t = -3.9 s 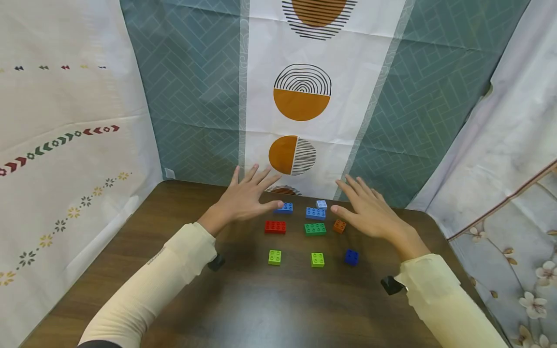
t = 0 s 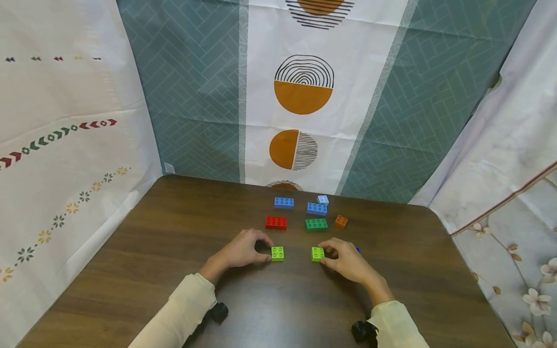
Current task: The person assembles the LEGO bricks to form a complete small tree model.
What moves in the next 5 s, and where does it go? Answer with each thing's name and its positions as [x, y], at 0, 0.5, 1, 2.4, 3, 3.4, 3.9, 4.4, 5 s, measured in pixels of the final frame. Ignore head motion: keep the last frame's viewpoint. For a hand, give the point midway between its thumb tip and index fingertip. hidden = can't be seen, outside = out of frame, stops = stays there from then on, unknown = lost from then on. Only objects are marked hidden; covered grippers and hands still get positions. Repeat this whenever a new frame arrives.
lime green square brick: [318, 254] [314, 252] [308, 248] [289, 247] stops
left hand: [269, 254] [272, 255] [276, 253] [279, 251] stops
right hand: [317, 254] [314, 252] [308, 247] [287, 248] stops

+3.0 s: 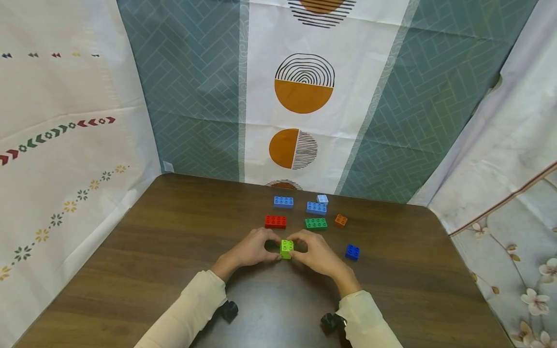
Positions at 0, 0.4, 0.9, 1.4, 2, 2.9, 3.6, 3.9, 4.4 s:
right hand: [285, 248] [285, 249] [285, 249] [284, 249] [284, 250] [309, 238] [340, 239] [349, 243] [352, 253]

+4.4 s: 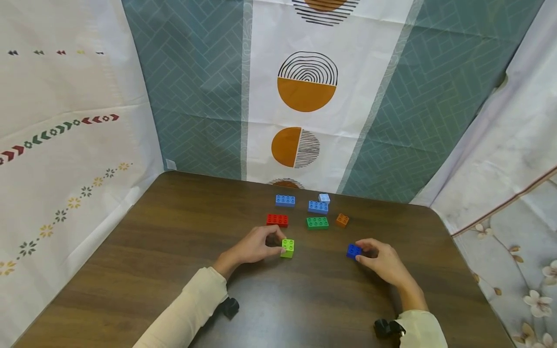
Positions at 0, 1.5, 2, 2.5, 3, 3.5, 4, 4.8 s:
dark blue square brick: [354, 251] [318, 239] [295, 240] [289, 241] stops
right hand: [354, 252] [318, 240] [295, 241] [288, 242] stops

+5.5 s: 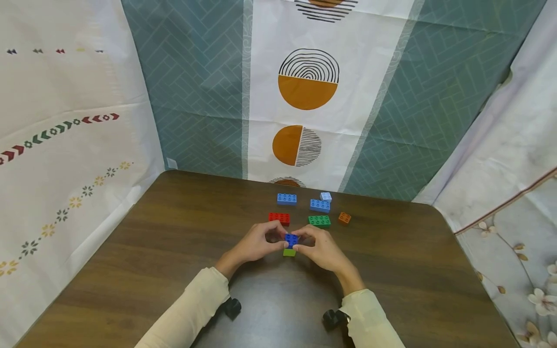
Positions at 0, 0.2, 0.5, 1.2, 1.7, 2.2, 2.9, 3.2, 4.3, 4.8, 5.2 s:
left hand: [285, 243] [285, 242] [285, 243] [285, 242] [281, 218] [283, 214] [282, 218] [281, 218] [281, 221] [284, 228] [283, 228]

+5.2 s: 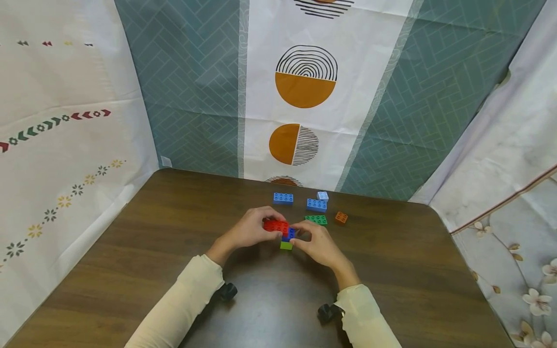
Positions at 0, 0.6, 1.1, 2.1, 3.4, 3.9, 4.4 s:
right hand: [287, 236] [287, 236] [287, 236] [288, 236] [313, 218] [310, 219] [309, 222]

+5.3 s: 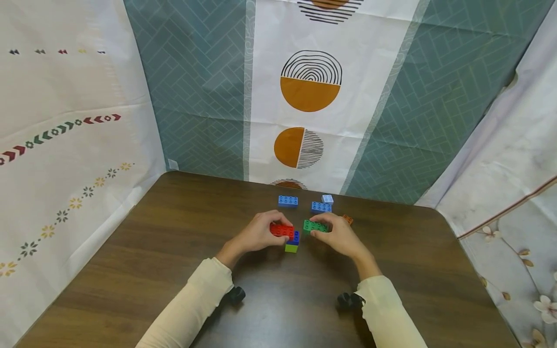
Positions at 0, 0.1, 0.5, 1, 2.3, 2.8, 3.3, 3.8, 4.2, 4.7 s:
dark green rectangular brick: [316, 226] [315, 227] [308, 230] stops
right hand: [308, 227] [307, 228] [301, 231] [298, 233] [297, 235] [297, 235] [297, 235] [299, 232] [314, 217] [326, 207]

